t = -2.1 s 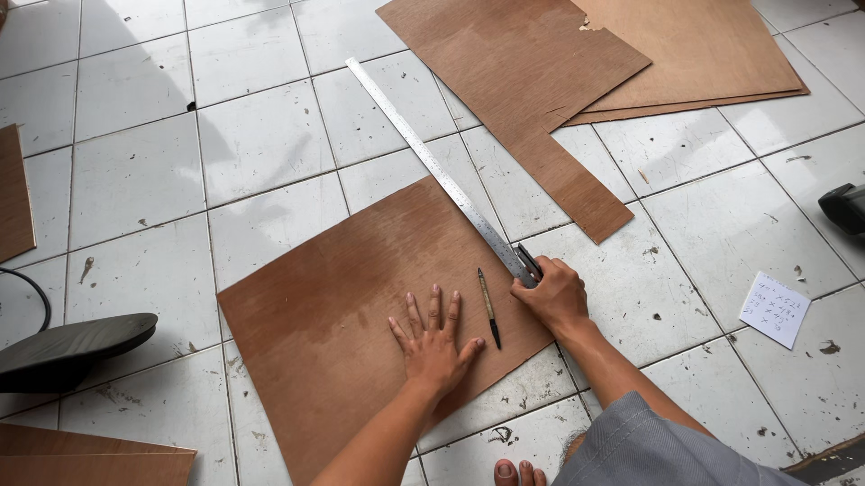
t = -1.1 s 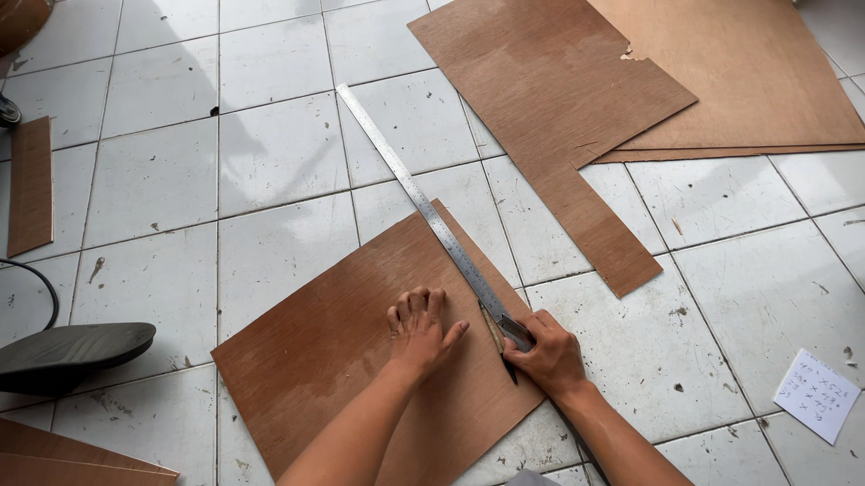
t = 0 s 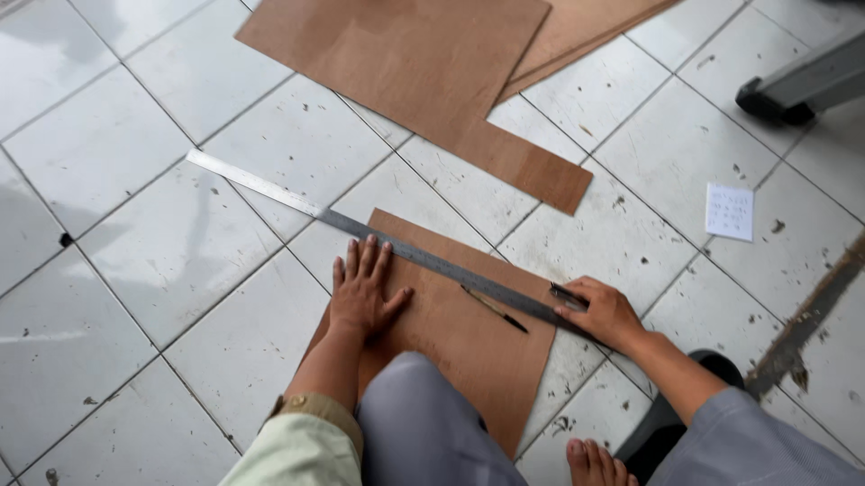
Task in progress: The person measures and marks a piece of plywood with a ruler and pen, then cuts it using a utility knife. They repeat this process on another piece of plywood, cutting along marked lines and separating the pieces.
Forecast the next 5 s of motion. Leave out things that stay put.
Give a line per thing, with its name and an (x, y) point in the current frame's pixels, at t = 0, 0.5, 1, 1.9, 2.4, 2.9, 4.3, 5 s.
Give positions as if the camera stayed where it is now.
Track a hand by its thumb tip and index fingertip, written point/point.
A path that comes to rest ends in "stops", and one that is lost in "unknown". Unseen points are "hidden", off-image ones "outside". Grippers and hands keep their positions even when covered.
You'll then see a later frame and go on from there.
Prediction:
long steel ruler: (462, 277) (443, 259) (441, 253) (424, 239) stops
utility knife: (573, 298) (590, 314) (593, 317) (524, 289) (549, 266) (558, 275) (402, 224) (379, 227)
right hand: (558, 309)/(559, 290) (577, 338)/(580, 306) (580, 335)/(583, 316) (514, 292)/(513, 287) (548, 287)/(549, 279) (530, 274)/(550, 292) (404, 229)/(404, 233) (389, 231)/(397, 233)

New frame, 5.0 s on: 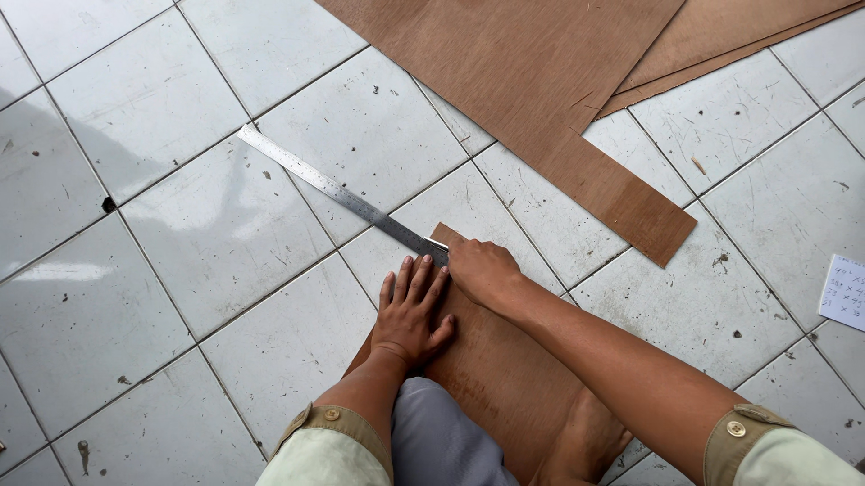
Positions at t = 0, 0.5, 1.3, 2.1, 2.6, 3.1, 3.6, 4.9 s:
long steel ruler: (453, 262) (453, 262) (453, 262) (453, 262) (453, 262) (453, 262) (453, 262) (467, 312)
utility knife: (446, 248) (446, 250) (488, 276) (551, 316) (585, 338) (633, 369) (688, 404) (477, 256)
left hand: (451, 317)/(448, 269) (446, 312)/(448, 269) (445, 311)/(448, 267) (445, 308)/(448, 267) (446, 309)/(448, 267) (447, 310)/(449, 268) (448, 310)/(450, 267) (440, 331)/(438, 288)
right hand: (458, 257)/(463, 256) (459, 258)/(467, 269) (502, 284)/(511, 299) (563, 325)/(578, 339) (596, 350)/(617, 371) (642, 376)/(660, 389) (691, 407)/(705, 419) (485, 264)/(491, 275)

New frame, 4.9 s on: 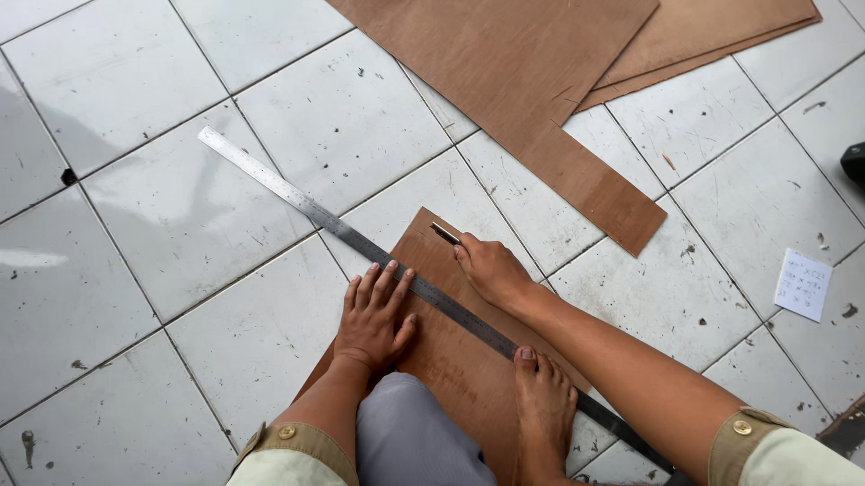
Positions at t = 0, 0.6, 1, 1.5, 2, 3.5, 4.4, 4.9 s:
long steel ruler: (441, 301) (444, 301) (444, 301) (444, 301) (444, 301) (444, 301) (502, 255) (564, 256)
utility knife: (451, 239) (412, 227) (412, 228) (411, 228) (422, 235) (715, 402) (555, 307) (618, 305)
black and tan pen: hidden hidden hidden hidden hidden hidden (406, 408) (542, 390)
stained rectangular plywood sheet: (446, 358) (446, 358) (446, 358) (446, 358) (446, 358) (446, 358) (422, 373) (427, 396)
left hand: (413, 315)/(412, 272) (409, 313)/(409, 271) (408, 312)/(408, 271) (408, 312)/(408, 271) (407, 311)/(407, 271) (408, 308)/(409, 268) (417, 309)/(394, 259) (536, 399)/(525, 391)
right hand: (459, 247)/(465, 259) (430, 241)/(442, 249) (428, 239)/(442, 249) (429, 240)/(443, 248) (441, 243)/(457, 261) (676, 389)/(676, 405) (524, 284)/(538, 267) (592, 274)/(597, 252)

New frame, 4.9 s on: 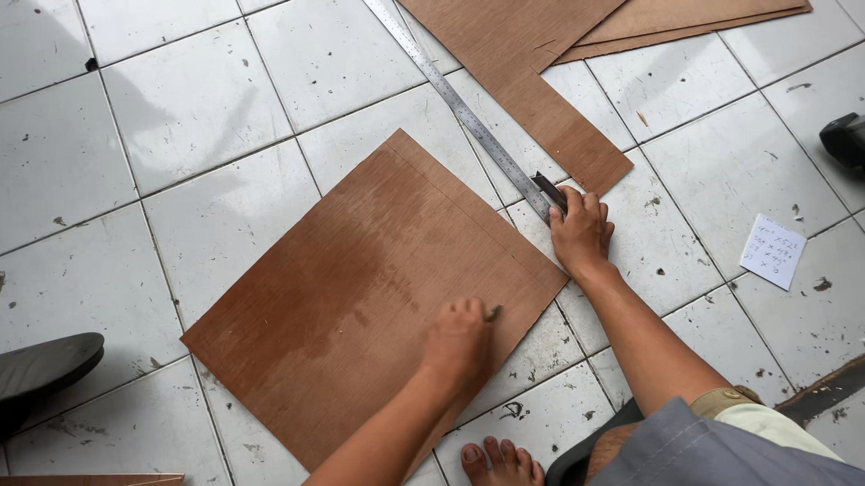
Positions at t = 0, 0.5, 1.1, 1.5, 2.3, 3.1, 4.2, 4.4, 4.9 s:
long steel ruler: (530, 193) (509, 166) stops
utility knife: (551, 193) (563, 207) stops
black and tan pen: (489, 315) (544, 355) stops
stained rectangular plywood sheet: (376, 308) (372, 304) (335, 261) (344, 272) (249, 282) (177, 431) (328, 202) stops
narrow plywood strip: hidden hidden hidden (460, 172) (383, 188) (383, 188) (475, 170) (472, 171) (651, 90)
left hand: (484, 328)/(474, 319) (468, 284)/(456, 273) (230, 319)/(195, 354) (227, 316)/(183, 349) (39, 362)/(45, 374) outside (361, 272)/(374, 284) (341, 259)/(346, 264) (373, 278)/(370, 267)
right hand: (554, 210)/(562, 190) (507, 233)/(518, 221) (443, 190)/(431, 209) (488, 195)/(495, 175) (374, 159)/(371, 166) (237, 281)/(242, 275) (513, 240)/(530, 215) (499, 244)/(524, 223) (603, 168)/(621, 175)

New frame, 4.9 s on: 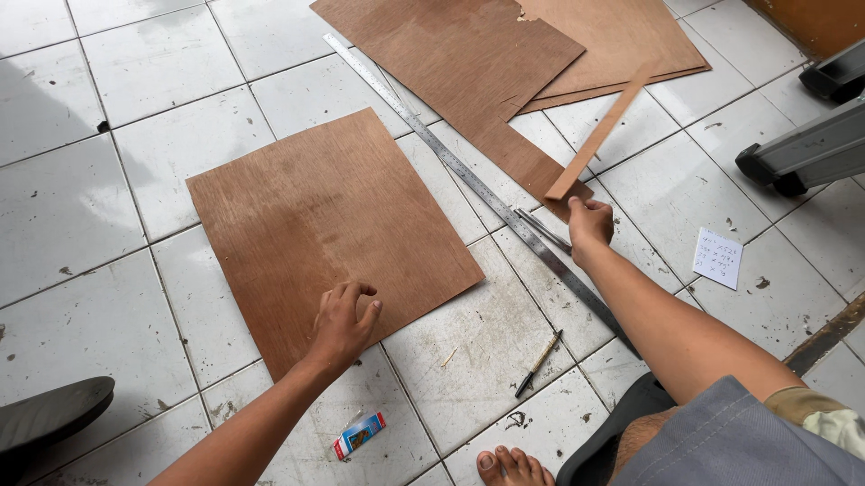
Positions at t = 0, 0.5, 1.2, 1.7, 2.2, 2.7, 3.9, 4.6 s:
long steel ruler: (492, 200) (476, 193) (495, 275) (513, 260) (496, 278) stops
black and tan pen: (538, 363) (538, 363) (538, 363) (538, 363) (538, 363) (512, 250) (473, 259) (471, 260)
narrow plywood strip: (600, 132) (647, 133) stops
left hand: (379, 304)/(375, 295) (357, 351)/(348, 307) (299, 361)/(234, 368) (299, 362)/(238, 366) (297, 341)/(236, 366) stops
right hand: (569, 198)/(585, 204) (514, 241)/(516, 227) (535, 254)/(574, 263) (563, 226)/(593, 246) (544, 319)/(537, 291) (488, 253)/(496, 248) (454, 275)/(453, 274) (450, 276)/(450, 275)

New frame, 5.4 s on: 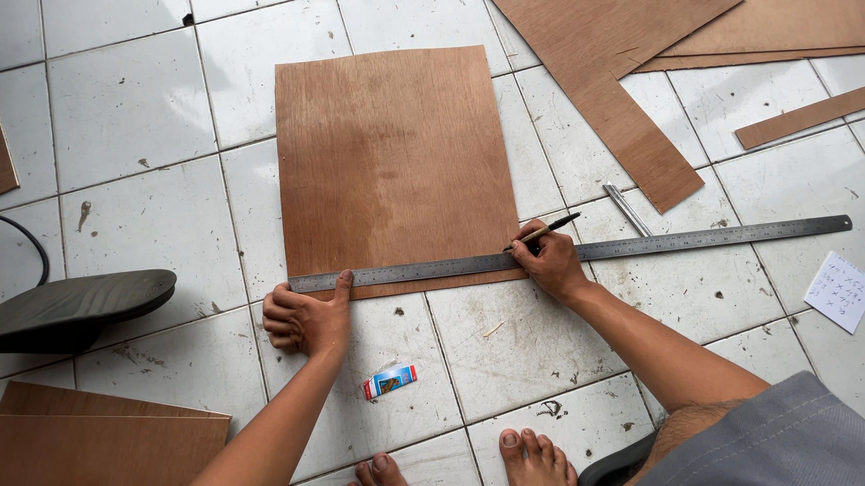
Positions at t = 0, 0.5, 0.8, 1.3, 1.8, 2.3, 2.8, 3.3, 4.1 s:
long steel ruler: (577, 252) (577, 252) (577, 252) (571, 254) (571, 225) (573, 228) (594, 214) (560, 173) (545, 170)
black and tan pen: (542, 231) (542, 231) (546, 230) (553, 257) (558, 231) (555, 231) (555, 220) (534, 187) (525, 160)
stained rectangular plywood sheet: (396, 167) (396, 167) (396, 167) (396, 167) (396, 167) (427, 262) (429, 322) stops
left hand: (349, 274)/(284, 285) (348, 274)/(284, 285) (350, 275)/(285, 286) (348, 274)/(285, 285) (385, 258)/(355, 240) (428, 344)/(407, 312) (402, 350)/(385, 333) (303, 252)/(277, 250) (300, 228)/(273, 247)
right hand: (514, 242)/(514, 241) (513, 242)/(514, 242) (518, 237)/(517, 236) (528, 262)/(535, 241) (528, 230)/(535, 218) (529, 234)/(538, 220) (532, 230)/(534, 213) (512, 197)/(510, 178) (492, 141)/(477, 144)

